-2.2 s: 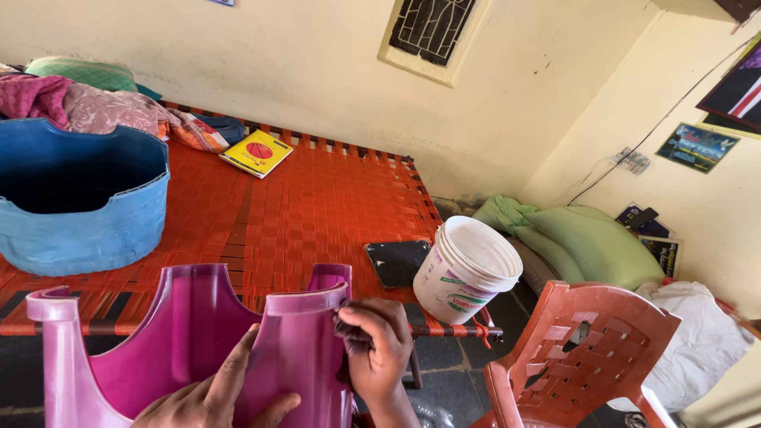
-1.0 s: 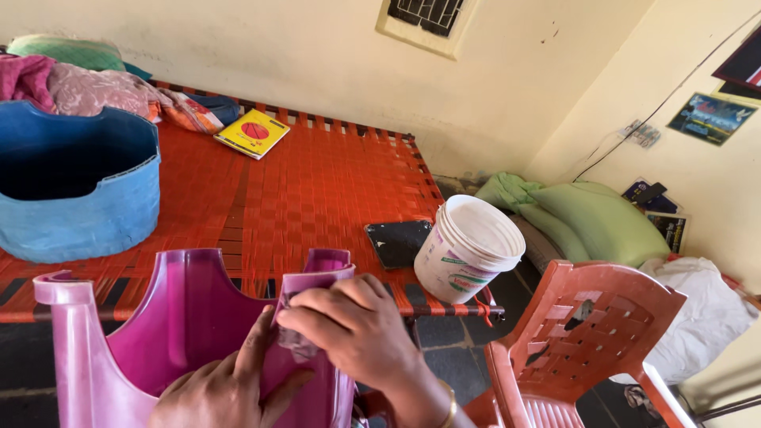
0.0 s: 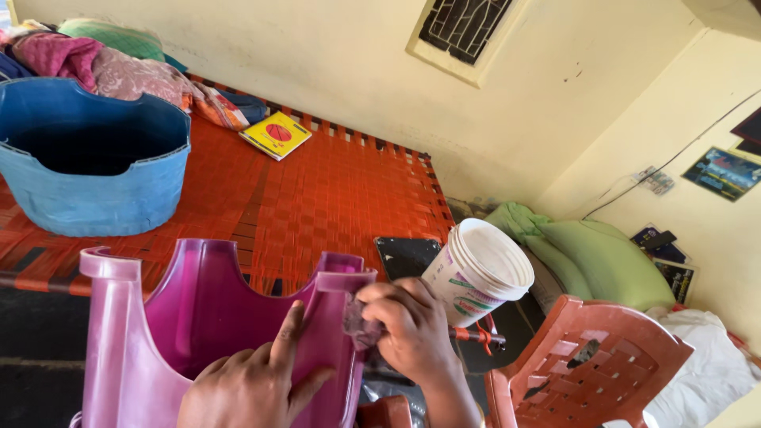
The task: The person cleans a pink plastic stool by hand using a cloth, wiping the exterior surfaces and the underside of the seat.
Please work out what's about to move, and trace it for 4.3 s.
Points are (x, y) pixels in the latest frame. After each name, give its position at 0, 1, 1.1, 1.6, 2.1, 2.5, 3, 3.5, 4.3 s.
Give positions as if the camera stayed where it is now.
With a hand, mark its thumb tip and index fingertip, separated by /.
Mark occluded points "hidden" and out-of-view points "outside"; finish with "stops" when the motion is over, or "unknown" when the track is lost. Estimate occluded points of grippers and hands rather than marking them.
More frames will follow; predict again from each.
pink plastic stool: (224, 347) (225, 343) (214, 337) (267, 304) (260, 333) (257, 317) (292, 301) (273, 300) (247, 326)
dark purple cloth: (360, 321) (465, 344) (466, 344) (458, 358) (469, 331) (398, 302) (442, 351) (407, 305) (372, 286)
left hand: (324, 376)/(296, 304) (319, 383)/(286, 306) (294, 387)/(269, 308) outside/(237, 414) outside (227, 421)/(231, 381) (212, 363)/(199, 339) (108, 306)/(117, 295) (176, 384)/(142, 339)
right hand: (378, 316)/(374, 310) (492, 297)/(470, 293) (495, 305)/(483, 310) (479, 313)/(463, 317) (495, 295)/(489, 273) (377, 294)/(404, 255) (419, 331)/(451, 320) (388, 295)/(409, 271) (348, 276)/(368, 229)

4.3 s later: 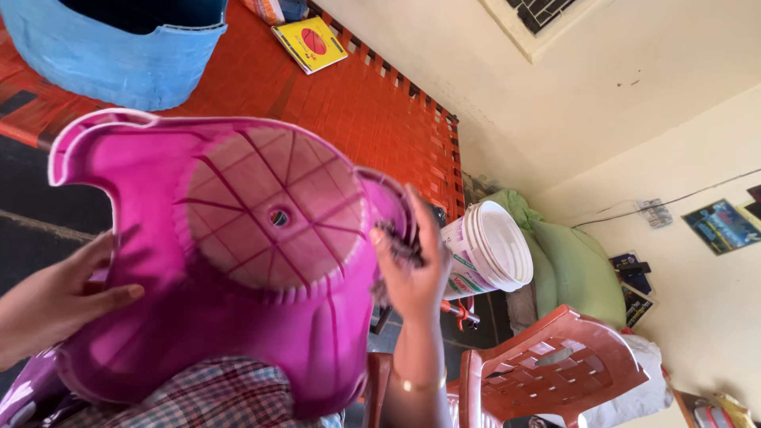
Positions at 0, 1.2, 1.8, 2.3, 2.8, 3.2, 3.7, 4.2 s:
pink plastic stool: (244, 250) (250, 249) (264, 231) (232, 227) (245, 241) (242, 236) (245, 250) (252, 245)
dark purple cloth: (398, 252) (309, 319) (296, 215) (298, 261) (315, 258) (337, 267) (324, 256) (306, 261)
left hand: (144, 285)/(116, 226) (238, 315)/(232, 275) (296, 245)/(273, 234) (297, 297)/(280, 252) (309, 274)/(325, 244) (321, 286)/(319, 267) (309, 268)/(320, 240) (295, 285)/(294, 284)
right hand: (375, 233)/(414, 191) (315, 296)/(318, 277) (422, 348)/(369, 294) (351, 258)/(384, 202) (377, 271)/(394, 238) (371, 273)/(396, 233) (379, 266)/(392, 237) (379, 265)/(397, 226)

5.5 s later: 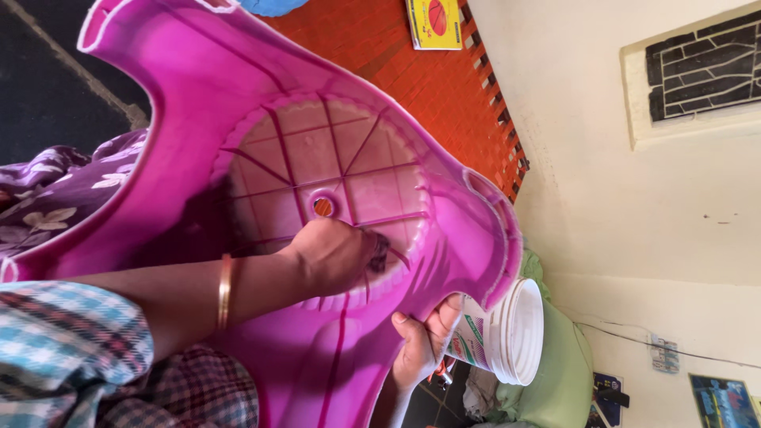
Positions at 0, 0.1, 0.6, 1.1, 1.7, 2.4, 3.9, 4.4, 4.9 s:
pink plastic stool: (283, 214) (283, 215) (290, 215) (286, 216) (271, 199) (291, 212) (306, 219) stops
dark purple cloth: (376, 253) (374, 265) (370, 285) (362, 300) (332, 216) (304, 211) (329, 239) (311, 257) (300, 222)
left hand: (355, 251)/(355, 242) (345, 278)/(343, 267) (345, 302)/(352, 295) (388, 300)/(389, 305) (304, 222)/(337, 208) (278, 236)/(295, 193) (298, 255)/(338, 198) (294, 254)/(318, 240) (271, 221)/(296, 185)
right hand: (402, 318)/(456, 283) (403, 318)/(457, 282) (405, 316)/(465, 285) (405, 320)/(459, 284) (391, 319)/(436, 274) stops

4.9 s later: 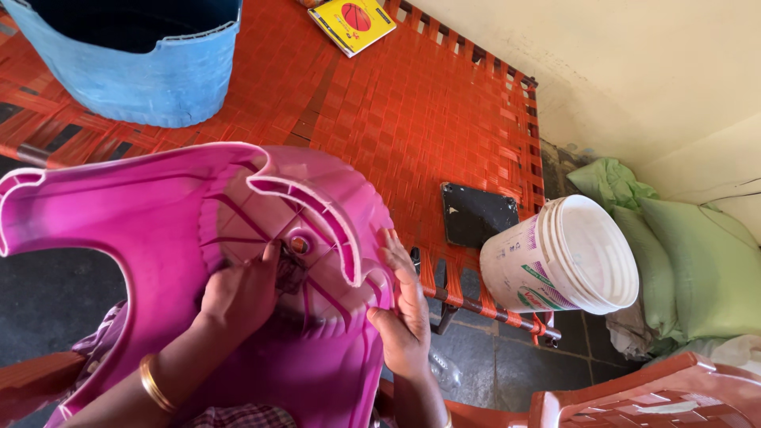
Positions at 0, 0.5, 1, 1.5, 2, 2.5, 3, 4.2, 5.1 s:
pink plastic stool: (238, 279) (252, 279) (253, 279) (252, 288) (260, 275) (221, 318) (234, 306) (258, 298) (220, 291)
dark purple cloth: (289, 269) (301, 268) (217, 209) (237, 227) (279, 269) (286, 259) (333, 275) (301, 205) (299, 245)
left hand: (264, 283)/(268, 243) (293, 288)/(294, 235) (199, 216)/(211, 179) (242, 254)/(239, 216) (266, 276)/(272, 264) (269, 269)/(269, 249) (316, 281)/(336, 269) (284, 220)/(303, 202) (272, 265)/(284, 244)
right hand: (374, 314)/(387, 253) (383, 317)/(405, 261) (371, 316)/(381, 255) (379, 294)/(366, 230) (351, 214)/(320, 149) (275, 404)/(335, 340) (296, 370)/(340, 347) (341, 384)/(353, 357) (277, 409)/(322, 351)

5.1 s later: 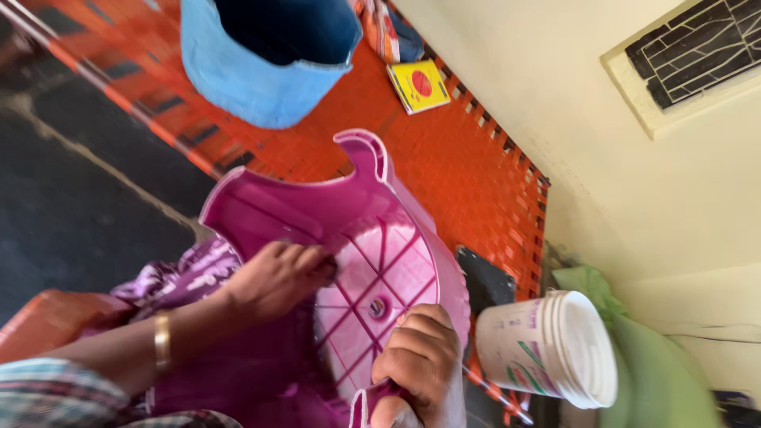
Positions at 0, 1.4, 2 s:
pink plastic stool: (327, 300) (377, 295) (392, 302)
dark purple cloth: (326, 269) (324, 207) (201, 221)
left hand: (297, 281)/(312, 264) (295, 202)/(324, 190) (173, 214)/(165, 214)
right hand: (389, 412)/(388, 374) (393, 389)/(407, 356) (379, 379)/(399, 346)

